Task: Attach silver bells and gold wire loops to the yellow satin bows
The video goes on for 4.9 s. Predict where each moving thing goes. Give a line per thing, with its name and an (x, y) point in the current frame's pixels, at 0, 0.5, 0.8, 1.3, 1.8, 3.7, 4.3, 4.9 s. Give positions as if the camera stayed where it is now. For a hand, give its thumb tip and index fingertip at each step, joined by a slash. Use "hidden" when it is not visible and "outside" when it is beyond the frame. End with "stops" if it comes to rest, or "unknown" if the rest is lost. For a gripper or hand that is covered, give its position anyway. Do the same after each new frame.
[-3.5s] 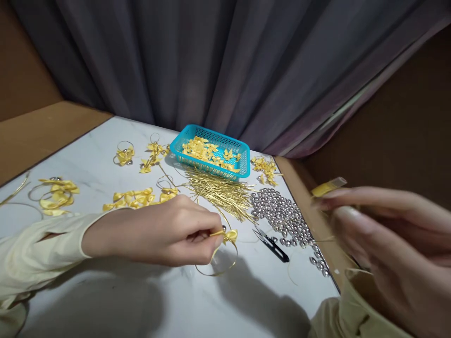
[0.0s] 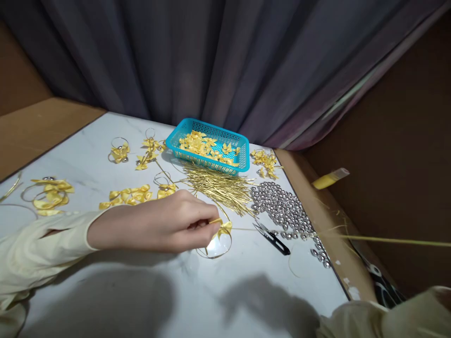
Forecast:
yellow satin bow with bell and gold loop: (222, 228) (221, 235) (226, 235) (231, 229) (233, 230) (234, 219) (234, 219) (207, 221)
sewing needle with yellow thread: hidden hidden hidden (252, 234) (253, 235) (250, 229) (250, 228) (219, 228)
left hand: (213, 226)/(192, 236) (219, 227)/(195, 237) (227, 229)/(206, 241) (226, 222)/(216, 238) (229, 221)/(215, 238) (226, 211)/(221, 229) (226, 211)/(220, 229) (202, 220)/(203, 229)

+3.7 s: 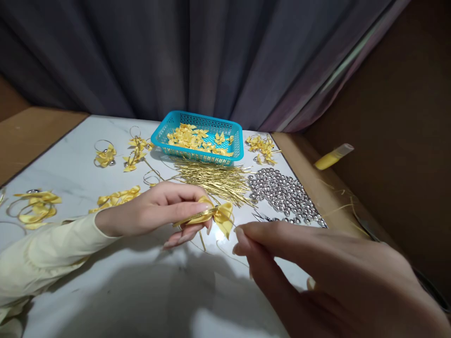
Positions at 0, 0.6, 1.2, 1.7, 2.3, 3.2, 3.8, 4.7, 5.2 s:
yellow satin bow with bell and gold loop: (216, 214) (216, 214) (199, 217) (200, 221) (201, 220) (200, 219) (202, 230) stops
sewing needle with yellow thread: (231, 223) (231, 223) (211, 223) (211, 225) (210, 224) (207, 224) (213, 230) stops
left hand: (207, 206)/(201, 226) (207, 205)/(200, 226) (192, 217)/(195, 225) (193, 220)/(193, 230) (195, 219)/(195, 229) (195, 220)/(192, 231) (191, 233)/(201, 237) (196, 231)/(195, 242) (196, 230)/(195, 242)
right hand: (254, 247)/(238, 247) (254, 246)/(243, 251) (221, 229)/(219, 238) (223, 232)/(217, 238) (221, 231)/(216, 238) (216, 232)/(211, 240) (220, 231)/(221, 244) (222, 236)/(226, 249) (220, 236)/(222, 249)

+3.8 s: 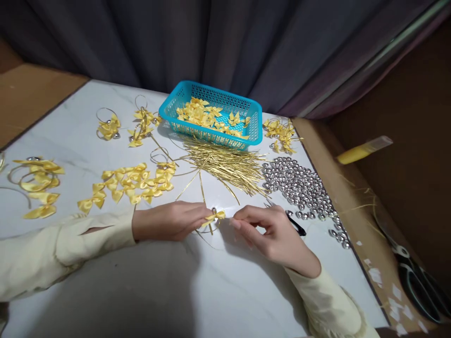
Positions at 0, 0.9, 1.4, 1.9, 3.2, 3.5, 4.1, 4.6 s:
sewing needle with yellow thread: (228, 219) (230, 221) (227, 222) (224, 218) (223, 217) (222, 217) stops
left hand: (202, 219)/(212, 224) (208, 217)/(205, 228) (208, 217)/(206, 228) (207, 213)/(199, 226) stops
right hand: (236, 221)/(236, 234) (238, 226)/(241, 240) (235, 226)/(237, 240) (234, 228)/(229, 234) (233, 225)/(229, 235) (232, 224)/(229, 234) (227, 226)/(221, 233) (224, 215)/(227, 228)

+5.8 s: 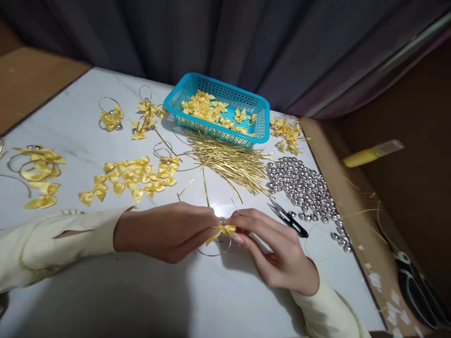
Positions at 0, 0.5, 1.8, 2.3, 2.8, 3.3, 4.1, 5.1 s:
yellow satin bow with bell and gold loop: (222, 230) (224, 232) (222, 217) (224, 218) (224, 227) (224, 231) (226, 232) (227, 224)
left hand: (215, 230)/(204, 242) (216, 230)/(203, 241) (219, 215)/(211, 231) (219, 217)/(214, 230) (220, 224)/(217, 238) (229, 227)/(212, 242) (229, 226)/(217, 239) (228, 216)/(216, 228)
right hand: (240, 237)/(226, 228) (237, 236)/(223, 233) (235, 231)/(225, 221) (238, 228)/(228, 223) (236, 230)/(227, 234) (231, 235)/(228, 239) (233, 233)/(230, 234) (266, 214)/(253, 208)

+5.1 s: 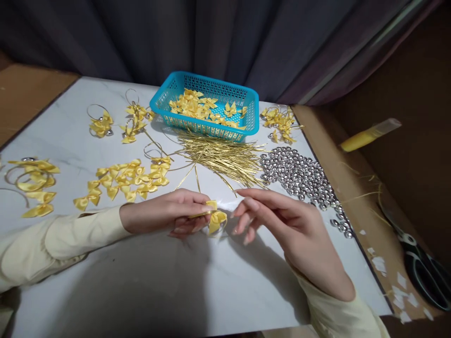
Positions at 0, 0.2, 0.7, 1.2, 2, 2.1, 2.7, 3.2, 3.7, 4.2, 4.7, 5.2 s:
yellow satin bow with bell and gold loop: (214, 217) (215, 212) (215, 209) (215, 209) (215, 205) (215, 206) (215, 216) (216, 227) (217, 239) (216, 239) (216, 238) (214, 226)
sewing needle with yellow thread: (231, 202) (243, 207) (224, 219) (222, 218) (223, 216) (221, 216) (223, 222) (227, 235) (232, 249) (230, 239) (232, 241) (226, 242)
left hand: (215, 208)/(204, 222) (214, 204)/(205, 220) (215, 201)/(203, 219) (214, 201)/(202, 219) (215, 199)/(202, 218) (214, 199)/(202, 219) (207, 210)/(197, 229) (200, 223)/(203, 233) (199, 233)/(205, 244) (202, 234)/(206, 245) (203, 235)/(205, 241) (204, 226)/(200, 239)
right hand: (249, 203)/(236, 198) (254, 211)/(245, 196) (236, 229)/(226, 239) (235, 225)/(226, 233) (233, 227)/(225, 232) (232, 230)/(223, 232) (243, 242)/(226, 237) (249, 244)/(233, 255) (245, 251)/(247, 278) (239, 237)/(239, 253) (242, 238)/(245, 257) (243, 244)/(239, 267)

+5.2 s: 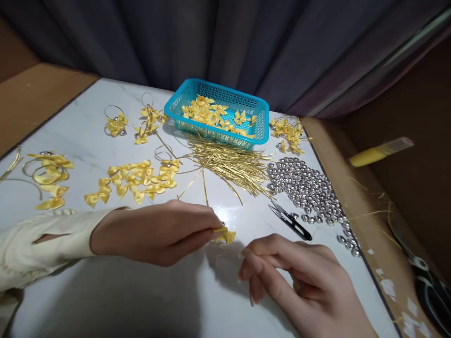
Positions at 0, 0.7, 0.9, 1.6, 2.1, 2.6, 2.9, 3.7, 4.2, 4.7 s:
yellow satin bow with bell and gold loop: (223, 234) (222, 231) (222, 227) (225, 243) (227, 242) (228, 244) (228, 250) (237, 225) (252, 185) (252, 188)
sewing needle with yellow thread: (236, 252) (234, 241) (232, 237) (236, 243) (242, 246) (243, 254) (243, 258) (268, 220) hidden hidden
left hand: (214, 234)/(209, 246) (212, 231)/(203, 244) (213, 226)/(201, 240) (212, 238)/(203, 252) (218, 232)/(204, 250) (211, 236)/(211, 249) (204, 240)/(215, 254) (237, 211)/(216, 234) (243, 168)/(219, 204) unknown
right hand: (254, 255)/(249, 279) (251, 253)/(244, 273) (249, 255)/(235, 256) (244, 247)/(249, 273) (252, 250)/(257, 276) (251, 254)/(257, 283) (251, 254)/(258, 281) (293, 232)/(298, 267) unknown

